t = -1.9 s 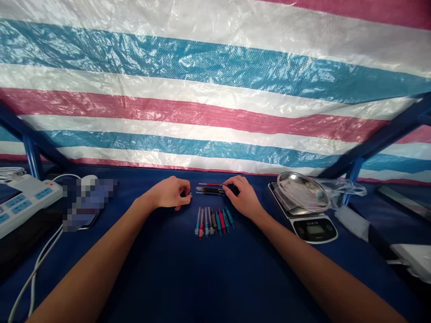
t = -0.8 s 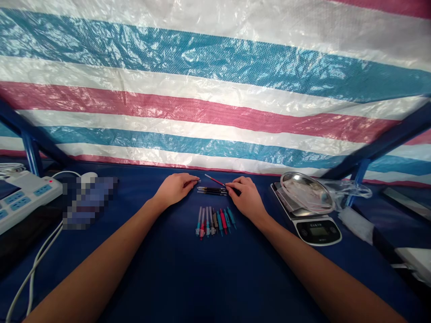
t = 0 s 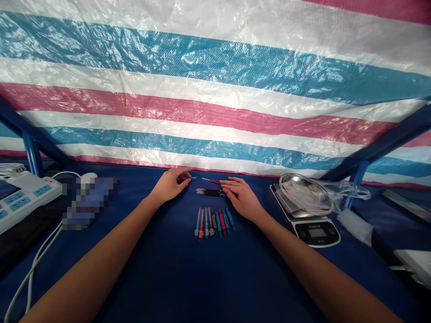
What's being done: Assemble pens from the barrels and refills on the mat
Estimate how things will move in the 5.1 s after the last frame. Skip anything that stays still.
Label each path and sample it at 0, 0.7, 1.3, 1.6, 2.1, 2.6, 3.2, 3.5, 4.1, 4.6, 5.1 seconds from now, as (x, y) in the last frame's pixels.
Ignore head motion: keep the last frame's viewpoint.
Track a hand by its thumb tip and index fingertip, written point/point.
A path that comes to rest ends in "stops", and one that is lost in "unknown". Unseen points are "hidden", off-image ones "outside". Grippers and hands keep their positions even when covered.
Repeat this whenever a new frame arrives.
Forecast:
clear pen barrel with pink clip: (188, 177) (188, 178) (193, 180) (195, 177) (196, 175) (197, 178) (192, 172) (190, 172) (185, 165) stops
pink pen grip tip: (222, 220) (222, 220) (222, 220) (222, 220) (222, 220) (222, 220) (222, 220) (222, 220) (231, 192) hidden hidden
left hand: (189, 180)/(193, 170) (193, 180)/(198, 177) (202, 182)/(205, 177) (205, 183)/(203, 173) (204, 184)/(203, 175) (203, 184)/(203, 183) (195, 175)/(196, 173) (196, 175)/(195, 174) (186, 166)/(187, 166) stops
right hand: (225, 189)/(217, 186) (222, 192)/(214, 190) (223, 191)/(215, 189) (225, 192)/(218, 189) (224, 197)/(213, 193) (225, 197)/(210, 193) (219, 245)/(221, 210) (221, 246)/(220, 213) (228, 199)/(230, 185) (208, 187)/(213, 183) (228, 178)/(225, 182)

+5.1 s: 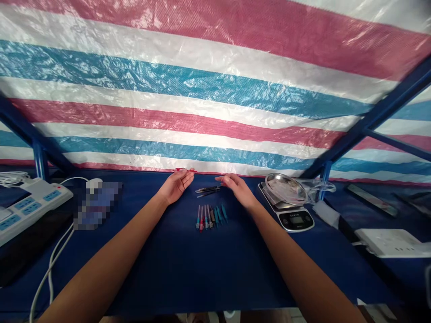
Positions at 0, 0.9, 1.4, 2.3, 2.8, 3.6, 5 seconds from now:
clear pen barrel with pink clip: (185, 170) (185, 169) (185, 170) (187, 170) (192, 172) (196, 176) (202, 182)
pink pen grip tip: hidden (231, 207) (231, 207) (228, 196) (225, 185) (222, 183) (217, 186)
left hand: (186, 171)/(186, 170) (186, 171)/(187, 170) (187, 171)/(187, 170) (191, 172)/(190, 171) (196, 174)/(196, 174) (202, 178)/(202, 179) (207, 185)/(207, 182)
right hand: (223, 177)/(220, 182) (230, 183)/(227, 184) (227, 198)/(229, 198) (225, 200)/(224, 194) (229, 185)/(229, 183) (225, 187)/(225, 183) (224, 187)/(221, 185)

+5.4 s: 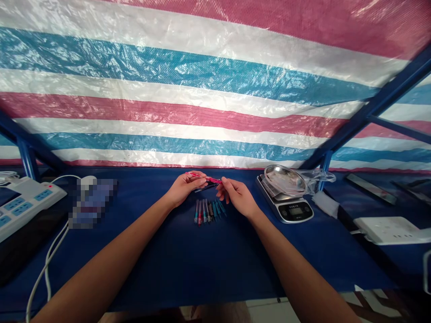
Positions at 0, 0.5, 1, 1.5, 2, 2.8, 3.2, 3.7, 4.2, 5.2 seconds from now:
clear pen barrel with pink clip: (199, 177) (199, 176) (200, 176) (204, 181) (203, 200) (174, 193) (162, 190) stops
pink pen grip tip: (215, 180) (213, 181) (215, 180) (220, 179) (214, 186) (182, 180) (170, 177) stops
clear pen barrel with blue clip: (197, 212) (197, 212) (197, 212) (197, 212) (197, 212) (197, 212) (197, 212) (197, 212) (189, 203) (194, 194)
left hand: (204, 181)/(205, 177) (204, 181)/(205, 178) (202, 177)/(203, 175) (196, 168)/(203, 173) (212, 191)/(215, 176) (172, 172)/(173, 168) (201, 193)/(192, 198) (197, 197)/(186, 201) (200, 194)/(187, 196) (208, 196)/(204, 193)
right hand: (221, 180)/(218, 188) (217, 185)/(218, 182) (221, 180)/(219, 186) (224, 180)/(223, 176) (218, 184)/(215, 180) (220, 181)/(219, 183) (220, 181)/(219, 183) (219, 189)/(212, 187) (219, 191)/(215, 192) (217, 194)/(213, 194)

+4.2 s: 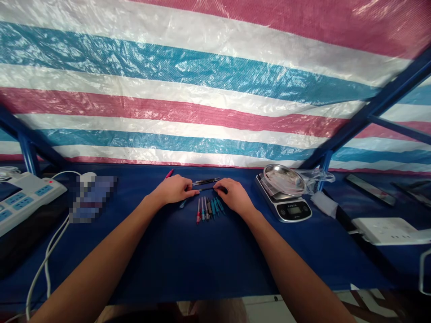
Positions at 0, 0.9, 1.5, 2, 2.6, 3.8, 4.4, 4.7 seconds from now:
clear pen barrel with blue clip: (187, 200) (193, 191) (196, 186) (195, 184) (188, 179) (197, 186) (199, 194) (198, 193)
dark ink refill: (206, 189) (207, 192) (205, 182) (202, 172) (197, 168) (203, 171) (214, 183) (213, 182)
blue pen grip tip: (220, 205) (220, 205) (220, 205) (220, 205) (220, 199) (222, 182) (236, 168) (235, 169)
left hand: (199, 192)/(186, 194) (207, 194)/(203, 191) (206, 190)/(202, 190) (200, 173)/(201, 179) (194, 168)/(195, 169) (201, 177)/(205, 165) (208, 184)/(213, 183) (206, 183)/(211, 185)
right hand: (218, 189)/(214, 190) (216, 192)/(212, 192) (223, 175)/(223, 172) (224, 174)/(225, 168) (223, 198)/(220, 192) (222, 186)/(226, 181) (243, 169)/(243, 173) (245, 167)/(242, 165)

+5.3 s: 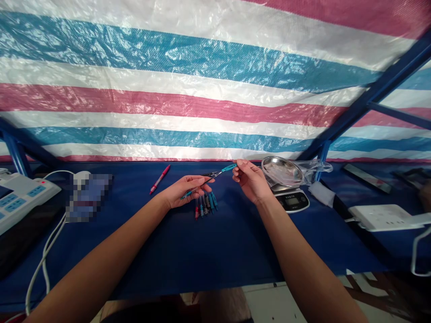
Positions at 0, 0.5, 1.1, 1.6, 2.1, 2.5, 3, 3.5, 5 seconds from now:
clear pen barrel with blue clip: (195, 188) (197, 189) (196, 194) (197, 194) (197, 194) (197, 194) (199, 195) (199, 197) (177, 169)
blue pen grip tip: (228, 168) (218, 178) (215, 185) (215, 183) (213, 185) (212, 185) (213, 186) (214, 185) (181, 158)
left hand: (205, 179)/(211, 180) (206, 181)/(211, 181) (208, 186)/(214, 188) (207, 185)/(213, 186) (208, 185)/(213, 188) (209, 186)/(213, 189) (209, 187)/(214, 190) (210, 189)/(215, 190) (187, 163)/(181, 161)
right hand: (238, 161)/(236, 163) (227, 172)/(223, 172) (218, 178)/(217, 179) (220, 175)/(213, 175) (217, 183)/(217, 182) (218, 182)/(217, 183) (215, 183)/(217, 183) (213, 183)/(212, 178) (220, 170)/(216, 177)

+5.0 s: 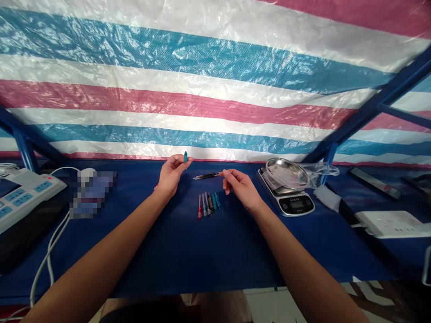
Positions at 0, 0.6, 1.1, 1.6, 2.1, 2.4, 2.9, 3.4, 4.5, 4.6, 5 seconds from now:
clear pen barrel with blue clip: (181, 169) (168, 166) (158, 166) (160, 172) (154, 183) stops
blue pen grip tip: (185, 157) (165, 145) (163, 160) (167, 167) (164, 171) stops
left hand: (191, 162)/(185, 160) (169, 153)/(171, 149) (163, 164)/(163, 160) (169, 169)/(165, 168) (151, 198)/(145, 186) (147, 200)/(144, 192) (143, 204)/(145, 200) (148, 205)/(150, 198) (202, 180)/(194, 188) (201, 182)/(193, 190) (205, 198)/(192, 201)
right hand: (225, 170)/(220, 177) (224, 171)/(220, 178) (221, 173)/(220, 179) (222, 174)/(221, 178) (222, 177)/(220, 180) (220, 181)/(217, 183) (222, 180)/(221, 179) (225, 180)/(225, 178) (219, 170)/(219, 171) (218, 168)/(217, 169) (214, 177)/(213, 178)

